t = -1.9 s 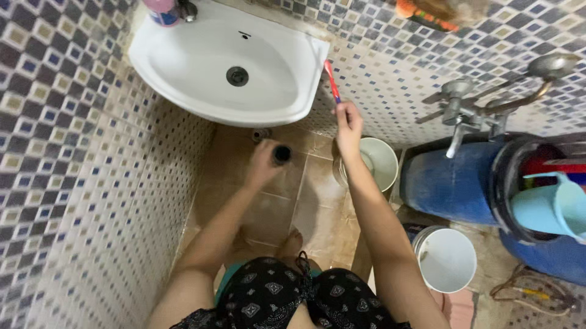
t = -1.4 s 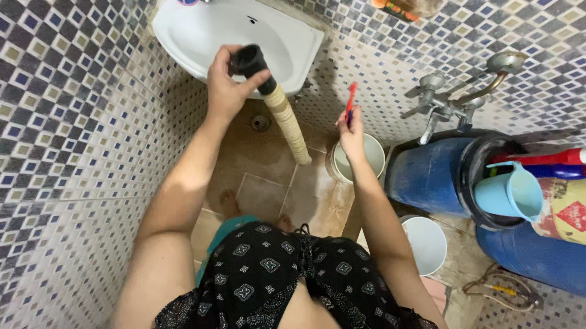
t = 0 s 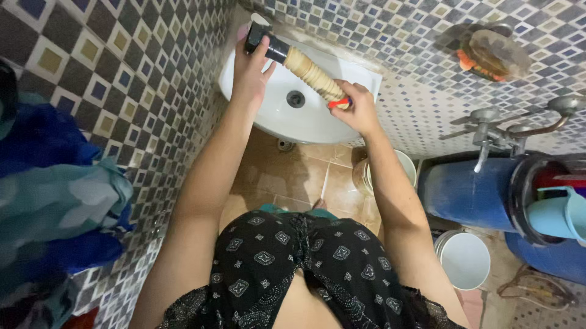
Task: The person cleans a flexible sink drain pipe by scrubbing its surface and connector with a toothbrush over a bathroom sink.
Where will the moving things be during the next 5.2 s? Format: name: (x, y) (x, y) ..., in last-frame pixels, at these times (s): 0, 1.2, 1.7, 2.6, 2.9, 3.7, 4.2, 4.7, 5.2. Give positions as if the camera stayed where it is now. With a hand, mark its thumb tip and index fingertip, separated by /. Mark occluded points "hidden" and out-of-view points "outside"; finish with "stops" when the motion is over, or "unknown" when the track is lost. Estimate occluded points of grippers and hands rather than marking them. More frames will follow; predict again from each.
red toothbrush: (342, 103) (332, 69) (334, 63) (322, 74) (318, 74) (336, 57) (337, 68) (326, 78) (312, 85)
beige corrugated drain pipe with black connector: (331, 91) (330, 71) (328, 60) (317, 72) (310, 70) (332, 61) (332, 67) (320, 69) (305, 80)
left hand: (264, 41)/(255, 33) (275, 57)/(266, 51) (326, 60)/(309, 36) (299, 72)/(290, 49) (281, 54)/(261, 31) (286, 76)/(270, 66) (278, 31)/(291, 36) (268, 31)/(276, 36) (253, 42)/(262, 50)
right hand: (333, 109)/(334, 82) (330, 90)/(328, 64) (320, 77)/(320, 52) (311, 85)/(312, 62) (309, 83)/(312, 62) (327, 76)/(331, 50) (331, 81)/(334, 54) (327, 85)/(333, 65) (312, 95)/(315, 75)

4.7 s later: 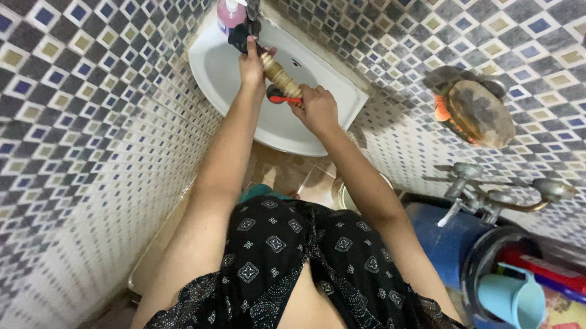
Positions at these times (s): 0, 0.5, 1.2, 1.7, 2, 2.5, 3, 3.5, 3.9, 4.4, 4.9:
red toothbrush: (291, 100) (276, 102) (293, 92) (321, 97) (332, 104) (324, 107) (296, 88) (276, 14) outside outside (401, 48)
beige corrugated drain pipe with black connector: (291, 89) (275, 95) (290, 99) (321, 105) (327, 113) (314, 111) (290, 92) (289, 97) (282, 89) (313, 98) (327, 104)
pink soap pump bottle: (230, 15) (230, 15) (230, 15) (230, 15) (230, 15) (230, 15) (230, 15) (230, 15) (230, 22) (282, 37) (355, 81)
left hand: (250, 37)/(259, 43) (234, 43)/(244, 53) (227, 42)/(244, 46) (273, 50)/(278, 58) (274, 59)/(278, 68) (251, 54)/(257, 62) (234, 55)/(242, 59) (237, 69)/(240, 67) (237, 67)/(240, 66) (241, 57)/(246, 55) (251, 59)/(268, 62)
right hand: (291, 107)/(301, 89) (274, 112)/(282, 93) (279, 110)/(288, 94) (312, 117)/(318, 99) (326, 128)/(323, 111) (320, 131)/(318, 111) (293, 108)/(289, 87) (275, 27)/(272, 20) outside (308, 0)/(312, 2) (381, 57)/(384, 55)

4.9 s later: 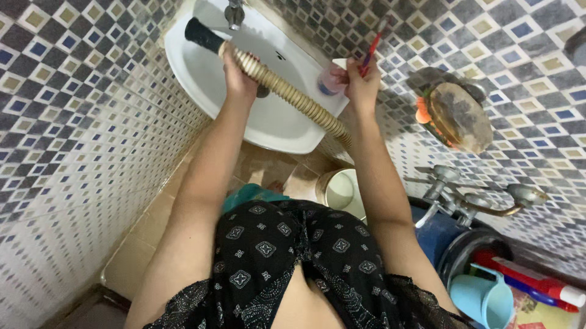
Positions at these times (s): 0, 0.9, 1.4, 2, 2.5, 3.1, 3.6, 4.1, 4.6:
red toothbrush: (372, 49) (341, 71) (335, 73) (349, 63) (354, 64) (349, 67) (336, 62) (258, 97) (258, 111)
beige corrugated drain pipe with black connector: (300, 101) (306, 110) (301, 100) (308, 85) (305, 81) (298, 80) (274, 98) (271, 98) (277, 103)
pink soap pump bottle: (333, 80) (325, 92) stops
left hand: (223, 48)/(242, 53) (276, 60)/(291, 64) (264, 50)/(279, 52) (251, 25)/(261, 19) (227, 7)/(243, 6) (213, 6)/(228, 7) (203, 53)/(211, 51) (217, 67)/(217, 63) (223, 64)/(222, 64)
right hand: (352, 57)/(356, 55) (325, 83)/(330, 86) (325, 89)/(329, 91) (342, 84)/(349, 81) (353, 84)/(360, 77) (346, 86)/(354, 78) (322, 80)/(336, 84) (260, 113)/(263, 109) (261, 122)/(262, 120)

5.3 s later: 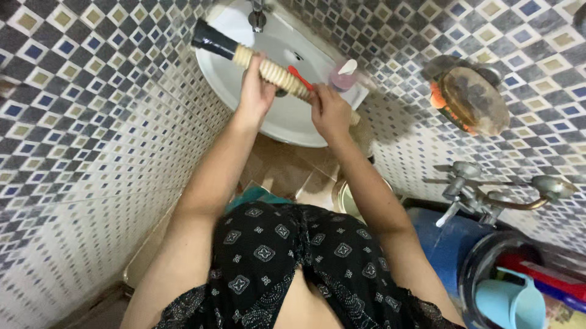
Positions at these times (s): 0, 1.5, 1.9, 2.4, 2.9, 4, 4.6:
red toothbrush: (304, 80) (241, 65) (241, 67) (254, 62) (250, 61) (260, 49) (239, 52)
beige corrugated drain pipe with black connector: (302, 91) (256, 90) (256, 89) (267, 87) (267, 79) (276, 87) (256, 81)
left hand: (256, 53)/(261, 54) (202, 41)/(229, 55) (206, 39)/(235, 56) (213, 34)/(243, 36) (205, 44)/(243, 42) (215, 45)/(251, 51) (208, 33)/(242, 45)
right hand: (314, 94)/(315, 86) (256, 79)/(253, 71) (253, 88)/(248, 81) (269, 82)/(262, 72) (271, 71)/(264, 59) (273, 64)/(269, 53) (253, 64)/(255, 55)

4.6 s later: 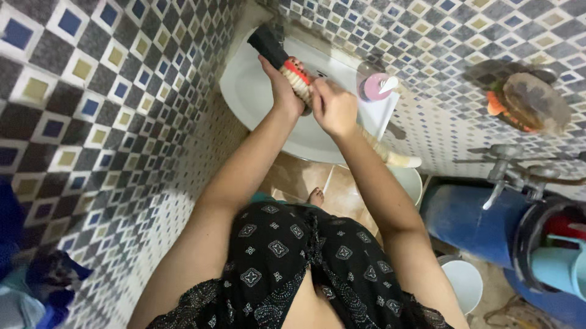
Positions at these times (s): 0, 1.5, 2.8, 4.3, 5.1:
red toothbrush: (300, 75) (339, 68) (313, 73) (303, 72) (343, 60)
beige corrugated drain pipe with black connector: (307, 97) (344, 85) (317, 80) (314, 72) (340, 68)
left hand: (259, 56)/(293, 64) (296, 51)/(326, 50) (273, 55)/(301, 48) (265, 38)/(294, 43) (294, 32)/(323, 32)
right hand: (315, 86)/(317, 76) (354, 78)/(355, 73) (331, 82)/(330, 73) (317, 79)/(315, 77) (353, 70)/(356, 65)

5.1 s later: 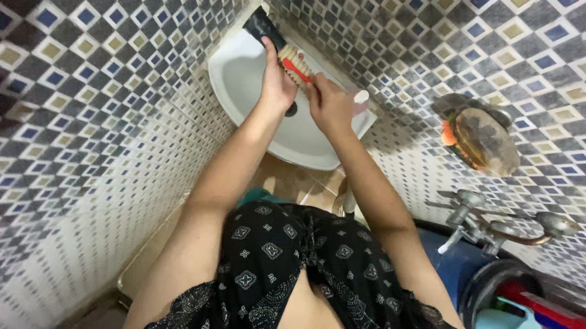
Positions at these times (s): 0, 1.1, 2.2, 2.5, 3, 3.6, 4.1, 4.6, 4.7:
red toothbrush: (299, 73) (274, 83) (342, 122) (350, 122) (353, 113) (246, 83) (228, 73) (226, 71) (221, 78)
beige corrugated drain pipe with black connector: (304, 84) (282, 101) (332, 167) (341, 162) (331, 145) (264, 107) (251, 102) (247, 99) (243, 93)
left hand: (262, 41)/(291, 47) (229, 47)/(266, 57) (310, 88)/(329, 104) (304, 92)/(328, 107) (275, 84)/(301, 100) (208, 66)/(241, 73) (196, 63)/(225, 67) (192, 62)/(223, 69) (192, 60)/(224, 69)
right hand: (307, 84)/(312, 80) (289, 93)/(290, 87) (341, 127)/(342, 108) (355, 129)/(350, 108) (358, 117)/(354, 102) (257, 94)/(259, 93) (244, 86)/(242, 83) (242, 85)/(240, 83) (239, 87)/(237, 84)

